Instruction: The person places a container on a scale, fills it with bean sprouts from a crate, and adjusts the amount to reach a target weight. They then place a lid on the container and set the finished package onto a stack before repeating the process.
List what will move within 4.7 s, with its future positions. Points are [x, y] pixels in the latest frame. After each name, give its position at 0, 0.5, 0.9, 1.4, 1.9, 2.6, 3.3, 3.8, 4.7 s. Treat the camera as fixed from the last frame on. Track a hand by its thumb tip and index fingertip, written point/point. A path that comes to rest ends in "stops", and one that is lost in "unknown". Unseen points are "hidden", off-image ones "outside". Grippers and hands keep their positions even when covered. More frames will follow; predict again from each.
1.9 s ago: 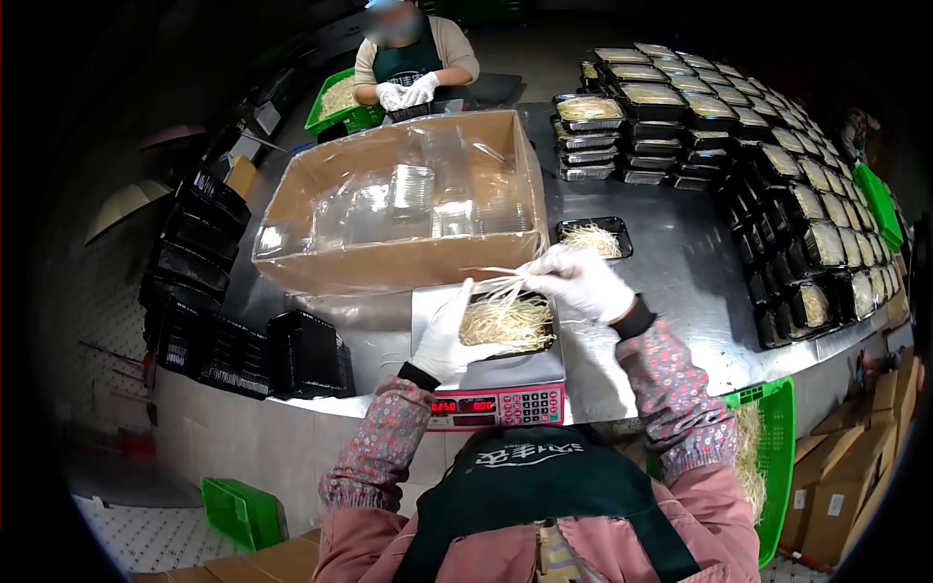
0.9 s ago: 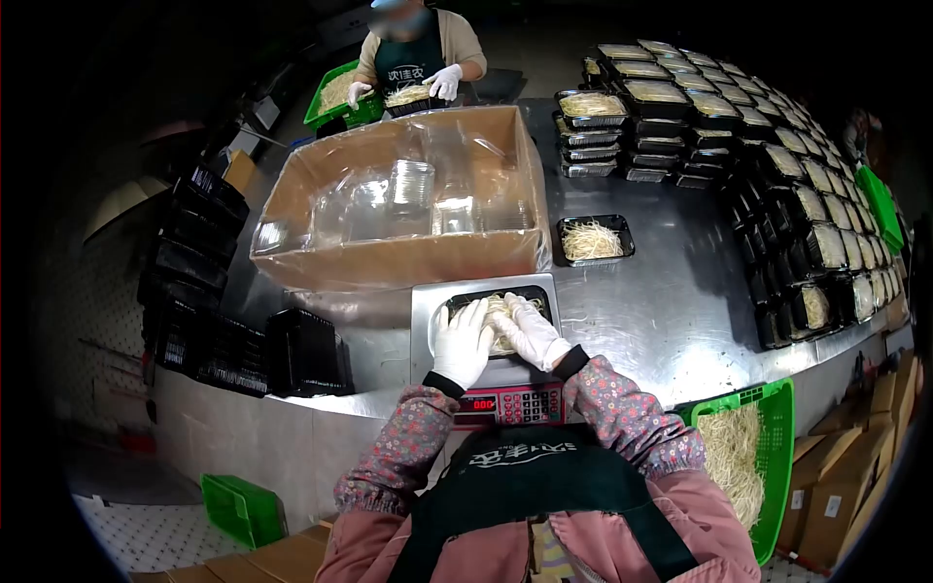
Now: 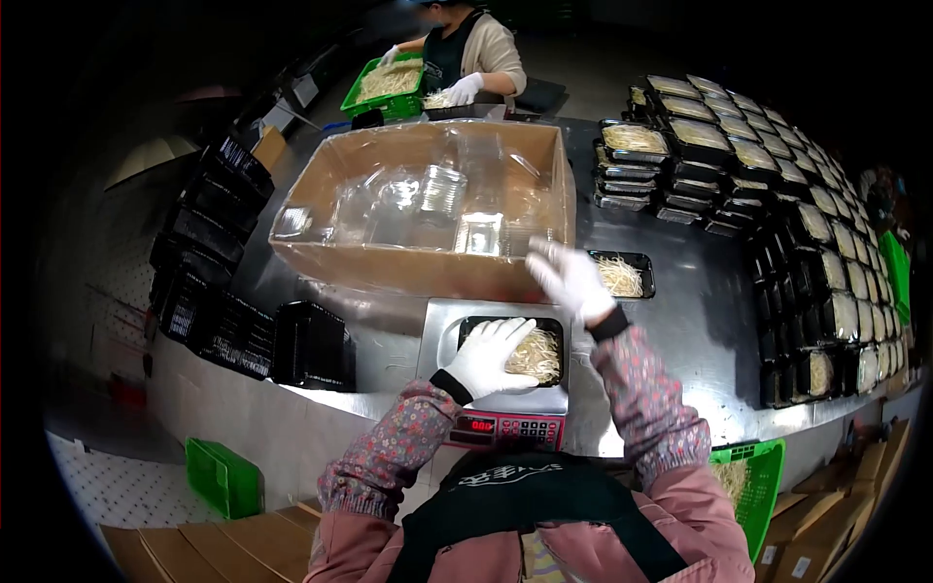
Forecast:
clear plastic lid: hidden [518, 207] [528, 214] [527, 287] [428, 341] [413, 347] [415, 337] [384, 347] [513, 348]
left hand: [534, 382]/[531, 325] [400, 378]/[396, 359] [479, 391]/[476, 387] [434, 346]/[446, 332] [385, 336]/[391, 315] [396, 355]/[391, 336] [391, 364]/[377, 333] [383, 370]/[366, 340] [463, 322]/[463, 314]
right hand: [532, 261]/[537, 243] [530, 209]/[535, 208] [565, 198]/[557, 197] [597, 302]/[579, 293] [482, 389]/[480, 327] [463, 395]/[458, 374] [542, 336]/[542, 320] [523, 350]/[506, 340] [552, 320]/[558, 315]

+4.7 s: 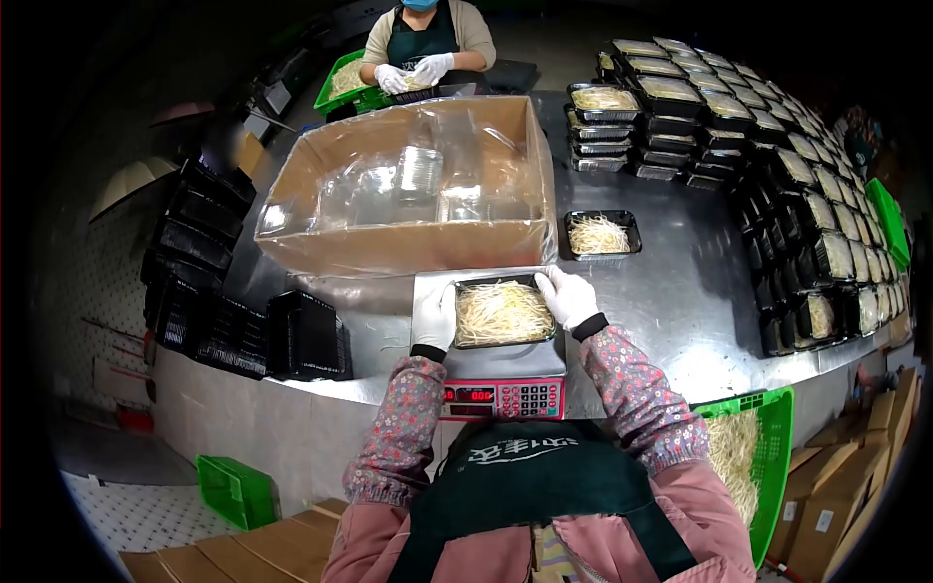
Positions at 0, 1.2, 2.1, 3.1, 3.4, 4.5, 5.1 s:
black tray filled with bean sprouts: [503, 312] [502, 319] [506, 329] [509, 333] stops
clear plastic lid: [503, 310] [502, 317] [506, 327] [509, 332] stops
left hand: [449, 290]/[450, 282] [459, 298]/[466, 293] [463, 306]/[466, 297] [471, 311]/[470, 300] [469, 311]/[470, 310] [468, 319]/[466, 314] [465, 323]/[462, 321]
right hand: [539, 278]/[545, 274] [536, 278]/[542, 287] [528, 274]/[533, 279] [535, 281]/[549, 292] [532, 280]/[546, 287] [523, 276]/[529, 278] [526, 261]/[541, 280]

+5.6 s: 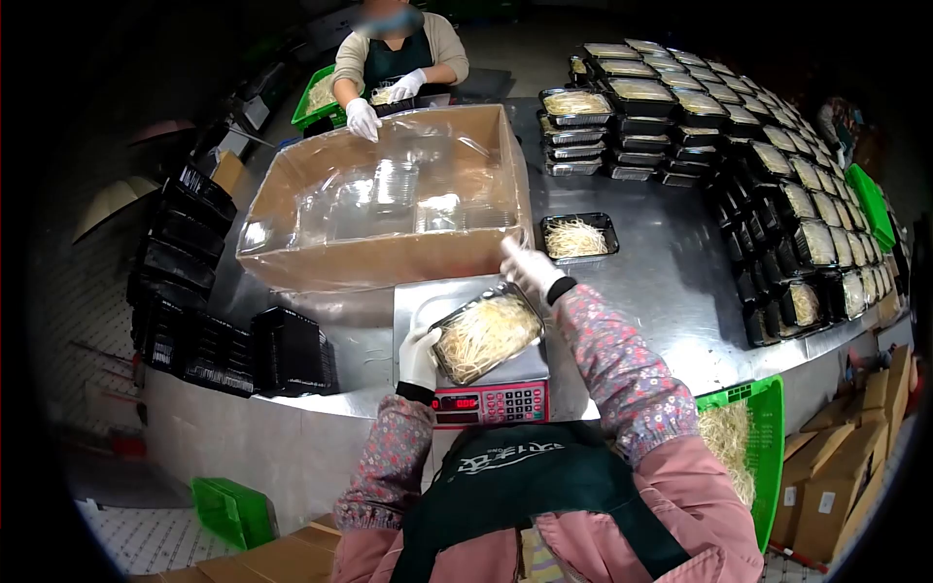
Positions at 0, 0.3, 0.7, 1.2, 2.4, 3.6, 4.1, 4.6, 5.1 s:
black tray filled with bean sprouts: [485, 334] [465, 320] [491, 332] [492, 334] [493, 336] [492, 337] [491, 331] [488, 327] [485, 322]
clear plastic lid: [485, 332] [466, 319] [490, 332] [491, 334] [493, 335] [493, 336] [491, 329] [489, 325] [486, 321]
left hand: [435, 331]/[437, 327] [452, 371]/[455, 370] [442, 278]/[441, 274] [463, 277]/[455, 293] [446, 312]/[452, 311] [453, 370]/[454, 373] [455, 364]/[450, 368] [465, 367]/[464, 368] [443, 364]/[453, 371]
right hand: [501, 246]/[505, 271] [524, 256]/[521, 272] [514, 268]/[524, 283] [504, 279]/[509, 284] [529, 315]/[543, 318] [543, 344]/[553, 347] [538, 336]/[547, 338] [514, 347]/[515, 343] [509, 351]/[520, 354]

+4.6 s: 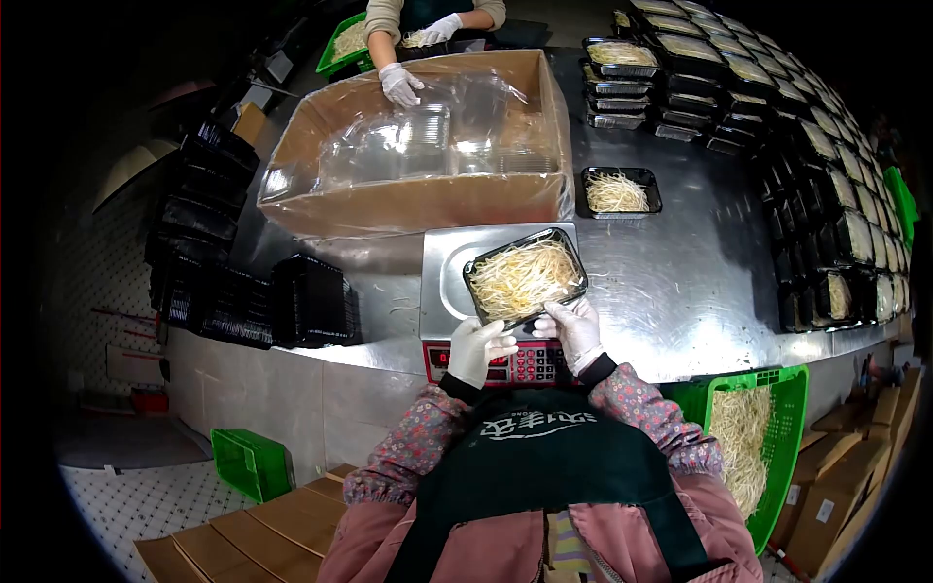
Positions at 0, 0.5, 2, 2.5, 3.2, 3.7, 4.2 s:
clear plastic lid: [525, 277] [522, 272] [519, 267] [500, 234] [440, 275] [391, 317] [386, 310]
left hand: [496, 321]/[496, 321] [474, 317]/[484, 324] [511, 303]/[484, 261] [520, 311]/[487, 262] [385, 269]/[418, 245] [373, 340]/[371, 335] [382, 327]/[348, 325]
right hand: [550, 302]/[551, 298] [545, 306]/[556, 310] [502, 287]/[508, 289] [549, 217]/[542, 212] [512, 308]/[512, 301] [501, 293]/[498, 251] [499, 288]/[501, 251]

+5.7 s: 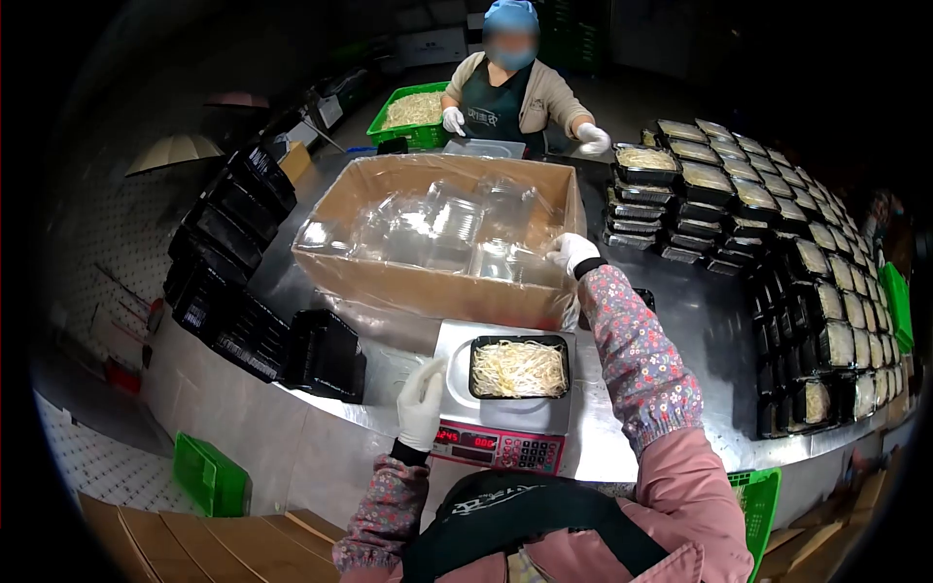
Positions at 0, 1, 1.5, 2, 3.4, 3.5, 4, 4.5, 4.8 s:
black tray filled with bean sprouts: [519, 367] [519, 367] [519, 369] [518, 372] [498, 372] [509, 378] [514, 383] stops
clear plastic lid: [534, 251] [519, 366] [519, 368] [518, 370] [498, 371] [509, 376] [514, 381] stops
left hand: [437, 377]/[437, 361] [477, 368]/[481, 348] [479, 342]/[479, 338] [481, 346]/[483, 344] [475, 423]/[483, 416] [523, 458]/[537, 458] [488, 338]/[477, 354] [488, 335]/[483, 354] [440, 371]/[446, 380]
right hand: [548, 257]/[552, 254] [561, 362]/[558, 342] [554, 340]/[553, 328] [557, 340]/[554, 341] [591, 315]/[577, 336] [577, 325]/[564, 347] [516, 315]/[530, 328] [531, 308]/[532, 331] [574, 333]/[576, 333]

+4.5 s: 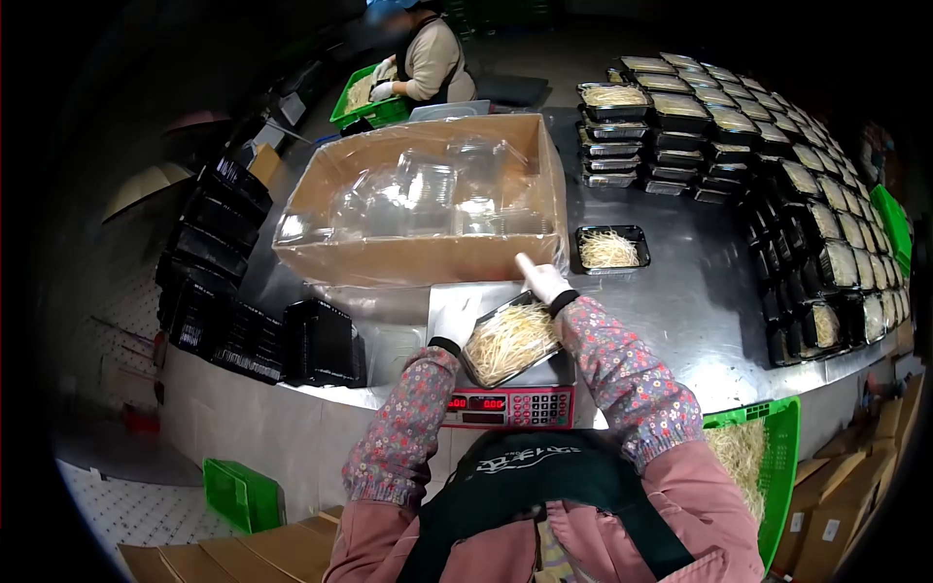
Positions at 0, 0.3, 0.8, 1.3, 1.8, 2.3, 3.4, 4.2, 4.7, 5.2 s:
black tray filled with bean sprouts: [512, 340] [513, 338] [514, 337] [604, 366] [832, 322] stops
clear plastic lid: [512, 338] [513, 336] [515, 335] [606, 365] [834, 320] stops
empty black plastic tray: [329, 344] [329, 344] [329, 344] hidden hidden hidden [648, 340] [684, 365] stops
handful of bean sprouts: hidden hidden hidden hidden hidden hidden hidden [754, 527] [748, 523] [758, 493]
left hand: [477, 293]/[476, 313] [435, 337]/[443, 346] [480, 370]/[476, 381] [479, 321]/[474, 315] [653, 375]/[664, 360] [355, 326]/[316, 323] [633, 367]/[644, 364] [742, 475]/[749, 466] [748, 461]/[751, 458] [749, 455]/[758, 439]
right hand: [517, 259]/[523, 283] [565, 277]/[567, 277] [461, 336]/[471, 303] [631, 355]/[628, 350] [839, 333]/[836, 345] [767, 376]/[770, 371] [681, 405]/[687, 400] [730, 521]/[762, 520] [735, 525]/[757, 515] [740, 517]/[772, 493]

